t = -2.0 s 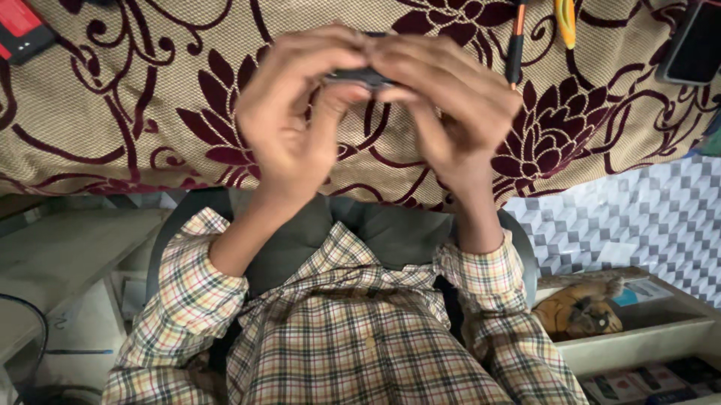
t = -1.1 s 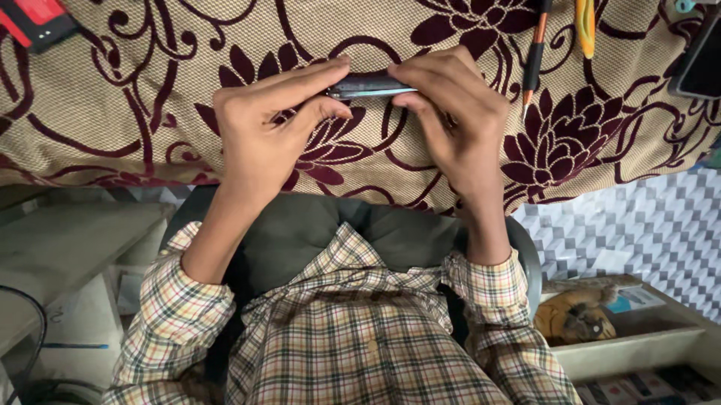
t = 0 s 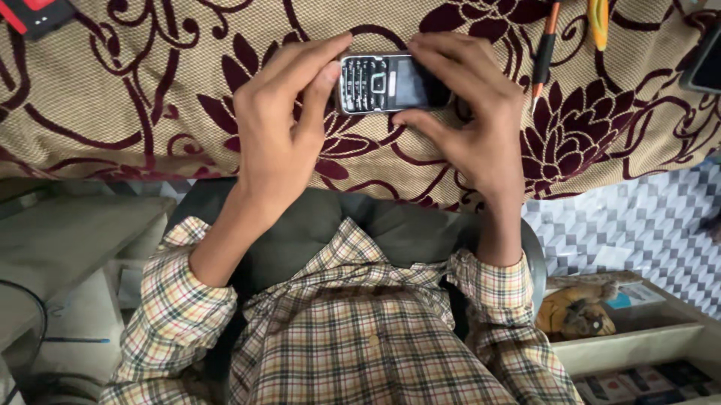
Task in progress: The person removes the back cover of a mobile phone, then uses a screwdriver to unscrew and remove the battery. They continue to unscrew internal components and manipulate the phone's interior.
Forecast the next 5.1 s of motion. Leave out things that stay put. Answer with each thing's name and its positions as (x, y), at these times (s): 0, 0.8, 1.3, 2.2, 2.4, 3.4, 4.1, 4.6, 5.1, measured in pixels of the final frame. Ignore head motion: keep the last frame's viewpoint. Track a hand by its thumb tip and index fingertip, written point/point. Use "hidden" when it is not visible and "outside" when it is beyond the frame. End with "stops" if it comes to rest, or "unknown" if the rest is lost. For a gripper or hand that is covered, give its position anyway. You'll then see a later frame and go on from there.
phone front cover with clear window: (394, 83) (394, 88) (420, 56) (410, 86) (394, 90) (411, 102) (470, 62) (492, 44) (500, 46)
left hand: (333, 65)/(343, 34) (357, 141)/(337, 59) (352, 129)/(334, 57) (365, 163)/(329, 30) (364, 140)/(350, 51) (360, 148)/(339, 42) (359, 134)/(335, 40) (366, 132)/(365, 86) (364, 133)/(373, 73)
right hand: (391, 124)/(415, 54) (392, 128)/(410, 54) (435, 98)/(472, 20) (418, 121)/(442, 51) (403, 126)/(426, 51) (420, 137)/(444, 71) (462, 106)/(508, 48) (456, 99)/(514, 36) (417, 124)/(462, 45)

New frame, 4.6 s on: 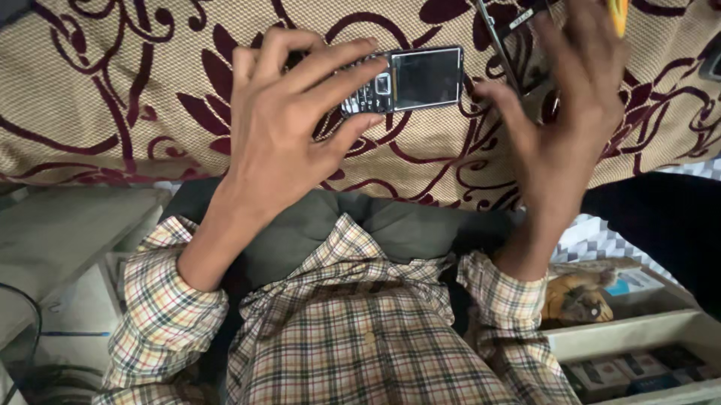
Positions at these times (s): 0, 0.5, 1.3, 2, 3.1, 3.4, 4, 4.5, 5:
black keypad mobile phone: (401, 81) (400, 81) (398, 81) (400, 86) (403, 87) (405, 88) (405, 88) (412, 93) (404, 86)
phone front cover with clear window: (516, 25) (525, 27) (525, 27) (517, 31) (404, 86) (406, 87) (405, 88) (411, 93) (405, 86)
left hand: (371, 122)/(371, 71) (370, 123)/(382, 57) (376, 120)/(381, 44) (380, 141)/(350, 13) (379, 129)/(377, 68) (377, 135)/(374, 74) (376, 130)/(374, 67) (390, 153)/(387, 65) (377, 126)/(379, 92)
right hand: (470, 85)/(541, 15) (426, 114)/(483, 26) (427, 109)/(456, 39) (485, 84)/(532, 24) (423, 119)/(464, 29) (423, 128)/(465, 31) (423, 122)/(468, 26) (425, 121)/(461, 32) (427, 122)/(427, 69)

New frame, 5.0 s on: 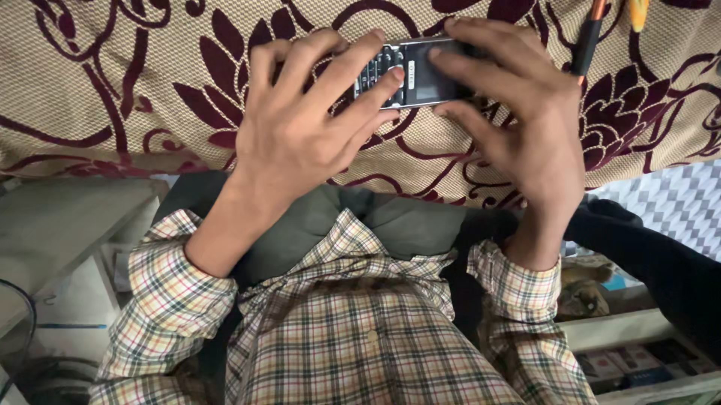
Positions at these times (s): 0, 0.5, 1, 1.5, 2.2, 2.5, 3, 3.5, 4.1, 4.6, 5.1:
black keypad mobile phone: (410, 74) (399, 72) (404, 73) (404, 84) (420, 51) (403, 47) (443, 102) (437, 109) (415, 89) (392, 121) (404, 115)
phone front cover with clear window: (412, 74) (401, 72) (404, 73) (405, 88) (419, 55) (405, 54) (449, 144) (443, 156) (413, 99) (391, 124) (405, 120)
left hand: (382, 116)/(384, 80) (383, 116)/(392, 70) (376, 122)/(356, 63) (366, 99)/(361, 55) (370, 84)/(371, 19) (366, 65)/(358, 14) (416, 122)/(433, 107) (412, 136)/(427, 117) (381, 69)/(386, 18) (356, 63)/(363, 45) (357, 60)/(378, 38)
right hand: (433, 113)/(435, 55) (419, 107)/(421, 61) (422, 116)/(428, 61) (402, 113)/(415, 47) (459, 44)/(454, 27) (447, 64)/(446, 41) (449, 95)/(451, 78) (429, 106)/(438, 86) (425, 104)/(443, 74) (413, 133)/(421, 105) (425, 122)/(432, 100)

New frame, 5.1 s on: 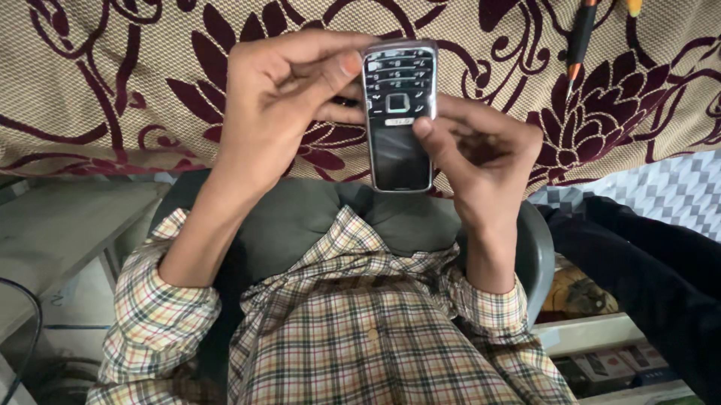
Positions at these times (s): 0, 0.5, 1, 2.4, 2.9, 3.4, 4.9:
black keypad mobile phone: (400, 116) (401, 65) (392, 77) (396, 89) (396, 84) (387, 74) (380, 82)
phone front cover with clear window: (400, 120) (407, 73) (399, 78) (399, 97) (398, 93) (389, 76) (382, 83)
left hand: (350, 61)/(372, 38) (371, 84)/(359, 21) (361, 79)/(357, 22) (367, 86)/(364, 24) (369, 84)/(359, 24) (386, 65)/outside (358, 119)/(377, 54)
right hand: (422, 123)/(429, 100) (386, 106)/(425, 41) (399, 118)/(416, 76) (416, 74)/(432, 36) (413, 73)/(407, 38) (407, 64)/(423, 27) (418, 96)/(405, 64)

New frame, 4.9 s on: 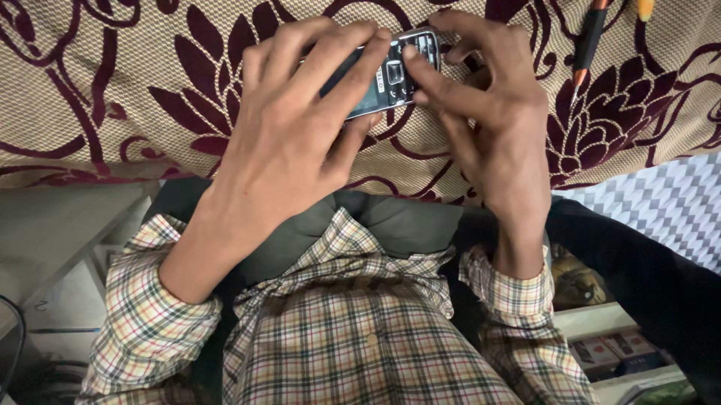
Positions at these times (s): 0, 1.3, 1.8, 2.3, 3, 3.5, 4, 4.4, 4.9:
black keypad mobile phone: (377, 79) (390, 88) (380, 111) (384, 112) (428, 120) (393, 129) (399, 144) (424, 160) (430, 104)
phone front cover with clear window: (380, 80) (390, 98) (380, 122) (384, 122) (429, 129) (425, 141) (421, 155) (417, 167) hidden
left hand: (354, 118)/(375, 50) (350, 105)/(364, 54) (360, 133)/(368, 79) (335, 112)/(367, 97) (398, 124)/(412, 102) (435, 199)/(441, 151) (423, 198)/(424, 170) (412, 166)/(415, 139) (406, 166)/(418, 138)
right hand: (417, 94)/(405, 61) (459, 95)/(455, 74) (407, 108)/(405, 91) (417, 120)/(418, 107) (432, 126)/(443, 103) (451, 173)/(460, 146) (448, 190)/(451, 159) (456, 170)/(456, 151) (453, 129)/(459, 121)

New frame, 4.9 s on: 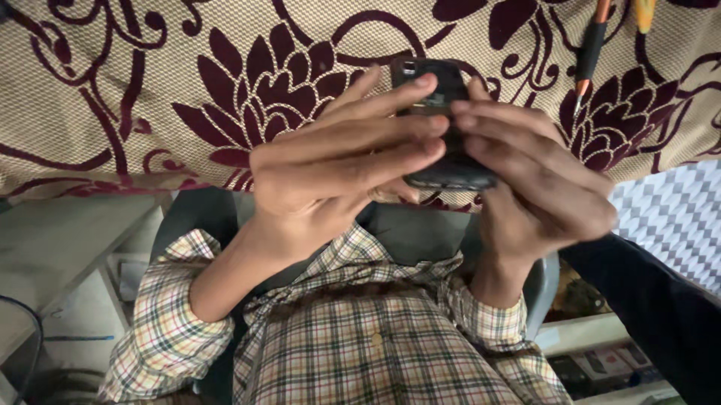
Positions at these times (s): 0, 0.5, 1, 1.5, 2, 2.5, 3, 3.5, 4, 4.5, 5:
black keypad mobile phone: (442, 126) (421, 118) (416, 120) (445, 112) (369, 101) (359, 107) (374, 113) (374, 118) (378, 126) (367, 124) (357, 122)
phone front cover with clear window: hidden hidden hidden hidden (370, 98) (355, 96) (377, 107) (377, 111) (379, 120) (366, 116) (356, 115)
left hand: (417, 185)/(430, 160) (403, 161)/(415, 147) (410, 168)/(416, 158) (422, 169)/(432, 152) (374, 167)/(373, 93) (313, 102)/(348, 68) (376, 153)/(339, 61) (388, 164)/(357, 75) (384, 164)/(364, 95) (381, 141)/(362, 87) (375, 142)/(363, 94)
right hand: (463, 149)/(470, 142) (452, 187)/(457, 153) (464, 191)/(449, 167) (490, 160)/(481, 155) (378, 169)/(394, 126) (401, 116)/(413, 99) (388, 132)/(396, 99) (395, 125)/(399, 112) (394, 141)/(403, 125) (405, 102)/(405, 92) (400, 97)/(397, 94)

